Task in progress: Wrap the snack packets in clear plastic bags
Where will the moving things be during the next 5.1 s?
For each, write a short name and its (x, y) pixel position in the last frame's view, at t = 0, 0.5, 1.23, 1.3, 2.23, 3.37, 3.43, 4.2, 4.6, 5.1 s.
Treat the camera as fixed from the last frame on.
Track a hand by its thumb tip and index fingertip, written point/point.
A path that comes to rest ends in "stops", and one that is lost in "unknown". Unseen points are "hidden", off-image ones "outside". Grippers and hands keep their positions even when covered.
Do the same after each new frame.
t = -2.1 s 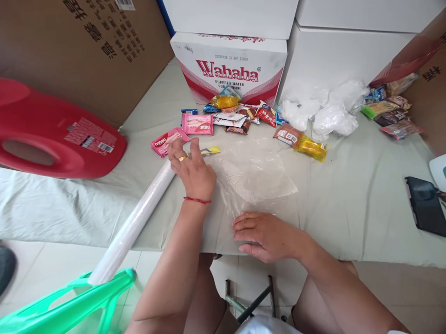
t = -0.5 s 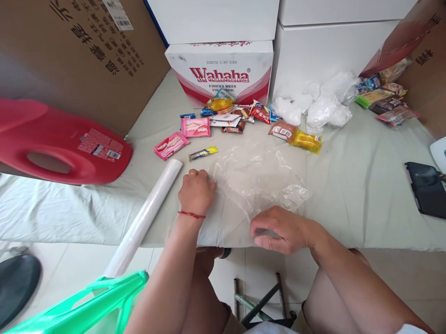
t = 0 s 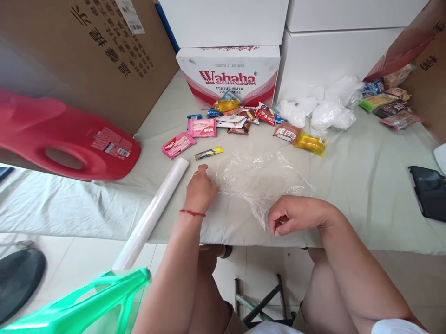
clear plastic wrap sheet: (261, 182) (262, 183) (265, 179) (265, 177) (256, 169) (267, 178) (264, 176) (258, 181) stops
left hand: (215, 186)/(208, 167) (214, 183)/(207, 156) (222, 178)/(217, 172) (221, 177)/(213, 173) unknown
right hand: (278, 235)/(277, 237) (253, 212)/(250, 210) (262, 205)/(256, 215) (266, 204)/(258, 212) (273, 193)/(247, 181) (260, 207)/(242, 204) (260, 211)/(240, 208) (287, 193)/(268, 191) (259, 202)/(253, 203) (281, 186)/(283, 168)

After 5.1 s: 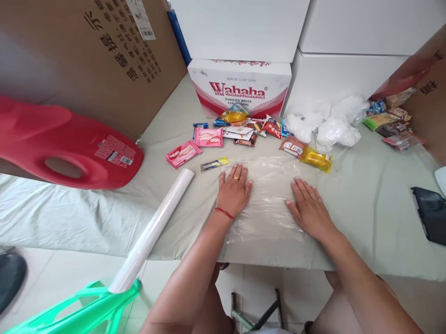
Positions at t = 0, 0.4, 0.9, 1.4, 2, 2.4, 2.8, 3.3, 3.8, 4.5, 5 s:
clear plastic wrap sheet: (269, 198) (260, 199) stops
pink wafer packet: (208, 137) (208, 137) (208, 137) (208, 143) (281, 184) (259, 193) (261, 184) (259, 189) stops
pink wafer packet: (183, 154) (183, 154) (183, 154) (183, 154) (183, 154) (183, 154) (183, 154) (183, 154) (179, 152) (258, 180) (255, 181)
left hand: (250, 181)/(249, 169) (244, 175)/(244, 170) (244, 178)/(244, 167) (245, 179)/(245, 171) (244, 178)/(245, 167) (239, 176)/(243, 166) (235, 178)/(244, 167) (236, 180)/(244, 169) (237, 179)/(244, 169) (230, 180)/(238, 168) (226, 178)/(237, 169)
right hand: (288, 202)/(290, 183) (266, 147)/(262, 150) (250, 135)/(245, 125) (209, 156)/(209, 143) (273, 167)/(274, 169) (254, 188)/(253, 178) (258, 193)/(254, 176) (230, 162)/(228, 162) (192, 151)/(185, 149) (257, 182)/(253, 166) (258, 196)/(249, 179)

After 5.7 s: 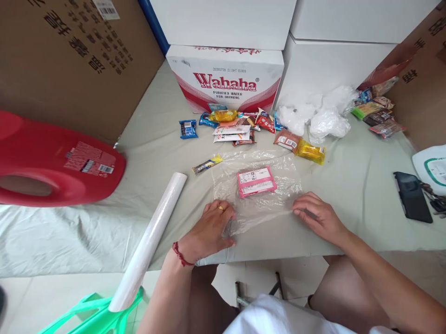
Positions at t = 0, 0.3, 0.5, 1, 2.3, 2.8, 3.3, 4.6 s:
clear plastic wrap sheet: (258, 192) (258, 183) (255, 176) (256, 176) (251, 185) (245, 185) (250, 185) (266, 188)
pink wafer packet: (255, 179) (255, 179) (255, 179) (255, 179) (253, 184) (250, 183) (250, 184) (262, 185)
left hand: (232, 241)/(232, 223) (223, 213)/(229, 215) (221, 190)/(221, 194) (206, 172)/(200, 167) (230, 184)/(236, 174) (218, 178)/(220, 182) (237, 178)/(235, 174) (261, 192)/(252, 187)
right hand: (297, 211)/(291, 212) (289, 182)/(288, 183) (286, 169)/(289, 173) (290, 151)/(288, 155) (264, 192)/(247, 185) (260, 199)/(247, 191) (260, 199)/(247, 192) (277, 192)/(280, 193)

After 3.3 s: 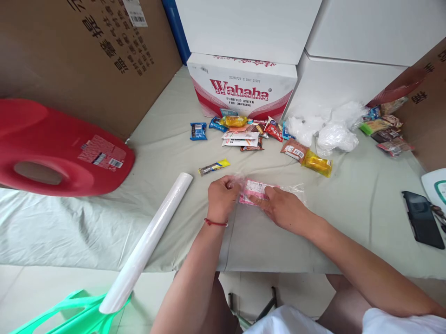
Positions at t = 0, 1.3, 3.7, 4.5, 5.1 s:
clear plastic wrap sheet: (254, 191) (271, 196) (381, 146) (378, 130) (380, 132)
pink wafer packet: (254, 197) (267, 197) (380, 148) (377, 132) (379, 134)
pink wafer packet: (255, 190) (268, 192) (381, 145) (378, 129) (380, 132)
left hand: (242, 183)/(240, 179) (265, 200)/(258, 193) (271, 205)/(276, 209) (272, 205)/(275, 208) (264, 210)/(272, 215)
right hand: (264, 206)/(250, 198) (281, 200)/(285, 202) (394, 145)/(403, 148) (365, 134)/(387, 121) (388, 136)/(390, 128)

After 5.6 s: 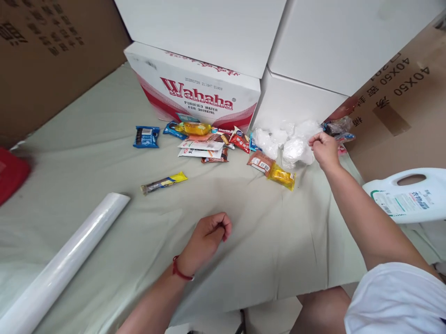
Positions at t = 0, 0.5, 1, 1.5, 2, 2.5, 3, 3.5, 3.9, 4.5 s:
crumpled clear plastic wrap: (307, 154) (286, 158) (286, 161) (243, 212) (244, 217) (251, 213) (240, 210) (244, 204) (243, 206) (248, 222)
left hand: (223, 234)/(227, 238) (225, 233)/(230, 234) (224, 235)/(230, 236) (236, 214)/(237, 216) (239, 213)/(239, 220) (252, 224)/(245, 222) (220, 208)/(212, 210) (244, 210)/(239, 211) (229, 209)/(221, 213) (238, 212)/(233, 218)
right hand: (312, 143)/(305, 144) (280, 144)/(277, 144) (285, 150)/(287, 149) (248, 213)/(252, 213) (259, 216)/(255, 217) (256, 216)/(261, 217) (257, 222)/(255, 214) (254, 219)/(254, 219) (265, 209)/(265, 207) (267, 209)/(267, 201)

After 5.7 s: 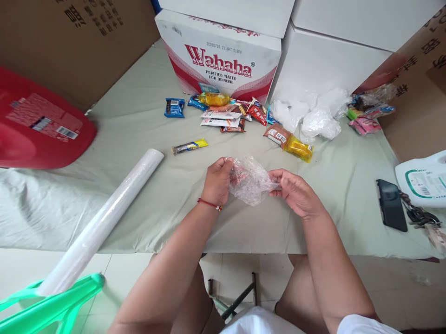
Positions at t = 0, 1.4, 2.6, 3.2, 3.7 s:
crumpled clear plastic wrap: (250, 180) (254, 183) (255, 180) (260, 169) (255, 173)
left hand: (239, 156)/(233, 166) (240, 170)/(243, 171) (243, 185)/(250, 195) (227, 176)/(237, 183) (235, 165)/(230, 168)
right hand: (278, 179)/(268, 178) (276, 175)/(278, 181) (274, 168)/(271, 171) (289, 162)/(289, 164) (277, 169)/(290, 147)

